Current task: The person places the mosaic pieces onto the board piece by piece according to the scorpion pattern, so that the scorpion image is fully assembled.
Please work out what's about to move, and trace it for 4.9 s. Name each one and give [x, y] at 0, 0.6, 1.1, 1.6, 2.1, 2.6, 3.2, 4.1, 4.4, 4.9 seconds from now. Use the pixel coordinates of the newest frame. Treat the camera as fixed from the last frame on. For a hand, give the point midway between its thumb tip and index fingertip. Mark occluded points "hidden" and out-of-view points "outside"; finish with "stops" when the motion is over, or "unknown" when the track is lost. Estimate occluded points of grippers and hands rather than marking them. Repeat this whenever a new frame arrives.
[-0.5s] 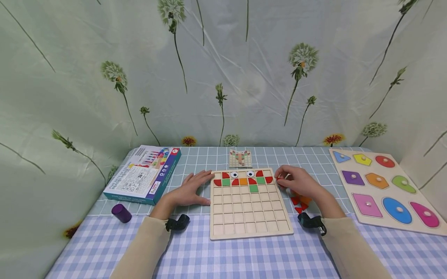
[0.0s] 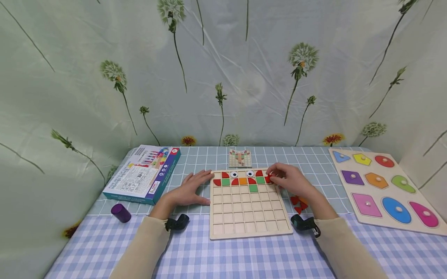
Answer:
red quarter-circle mosaic piece: [270, 177] [251, 185] [240, 194] [238, 196] stops
right hand: [268, 177] [248, 185] [237, 193] [233, 197] [234, 199] [237, 196] [255, 181] [279, 183] stops

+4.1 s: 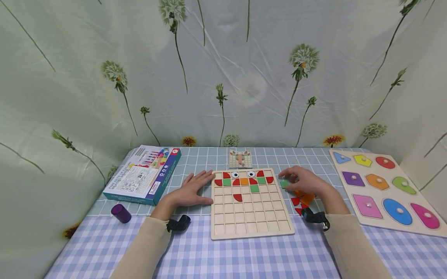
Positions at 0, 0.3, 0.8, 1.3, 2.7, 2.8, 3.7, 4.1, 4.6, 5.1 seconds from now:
green square mosaic piece: [285, 184] [285, 184] [284, 182] [281, 178] [257, 180] [255, 183] [243, 189] [240, 189] stops
right hand: [280, 184] [281, 185] [282, 184] [279, 178] [255, 182] [252, 184] [241, 191] [237, 191] [236, 190] [241, 191]

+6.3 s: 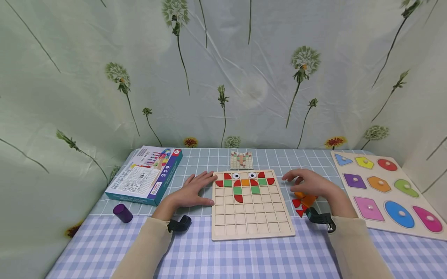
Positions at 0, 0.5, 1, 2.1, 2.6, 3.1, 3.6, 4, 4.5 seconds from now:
orange square mosaic piece: [299, 195] [299, 195] [297, 191] [291, 184] [280, 181] [269, 180] [258, 184] [252, 187] [249, 189]
red quarter-circle mosaic piece: [297, 203] [297, 203] [292, 199] [290, 195] stops
right hand: [285, 187] [291, 196] [290, 194] [288, 185] [278, 182] [268, 181] [256, 185] [251, 188] [248, 191]

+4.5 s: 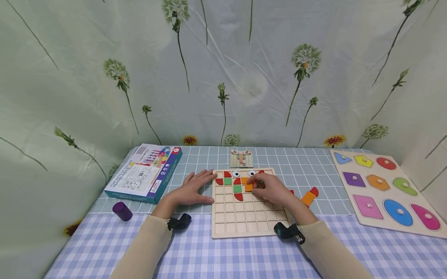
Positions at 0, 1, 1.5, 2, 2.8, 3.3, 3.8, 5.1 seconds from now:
red quarter-circle mosaic piece: [292, 191] [292, 191] [292, 191] [292, 191] [292, 191] [292, 191] [290, 193] [282, 185]
right hand: [248, 189] [246, 189] [245, 191] [247, 189] [270, 187] [285, 188] [287, 194] [281, 184]

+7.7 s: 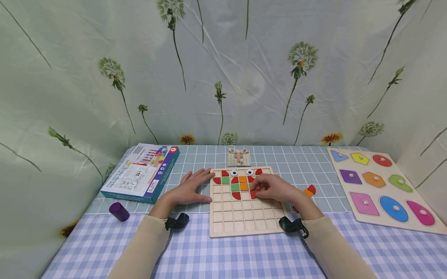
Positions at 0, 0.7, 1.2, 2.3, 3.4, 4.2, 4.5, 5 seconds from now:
orange square mosaic piece: [309, 193] [309, 193] [309, 193] [309, 193] [303, 190] [291, 179] [288, 177] [280, 176]
right hand: [252, 194] [252, 194] [260, 185] [295, 185] [301, 193] [290, 181] [286, 177] [278, 177]

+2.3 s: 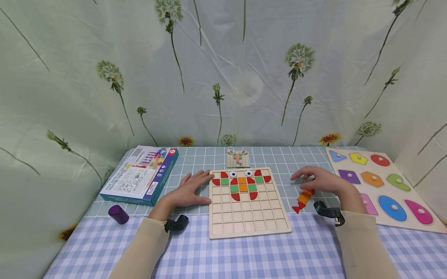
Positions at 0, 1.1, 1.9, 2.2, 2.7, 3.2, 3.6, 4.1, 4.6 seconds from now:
orange square mosaic piece: [307, 195] [302, 190] [290, 180] [287, 177] [279, 176] [269, 179] [263, 181] [255, 186] [248, 193]
right hand: [294, 185] [300, 193] [288, 181] [285, 178] [276, 177] [267, 180] [261, 183] [254, 186] [247, 194]

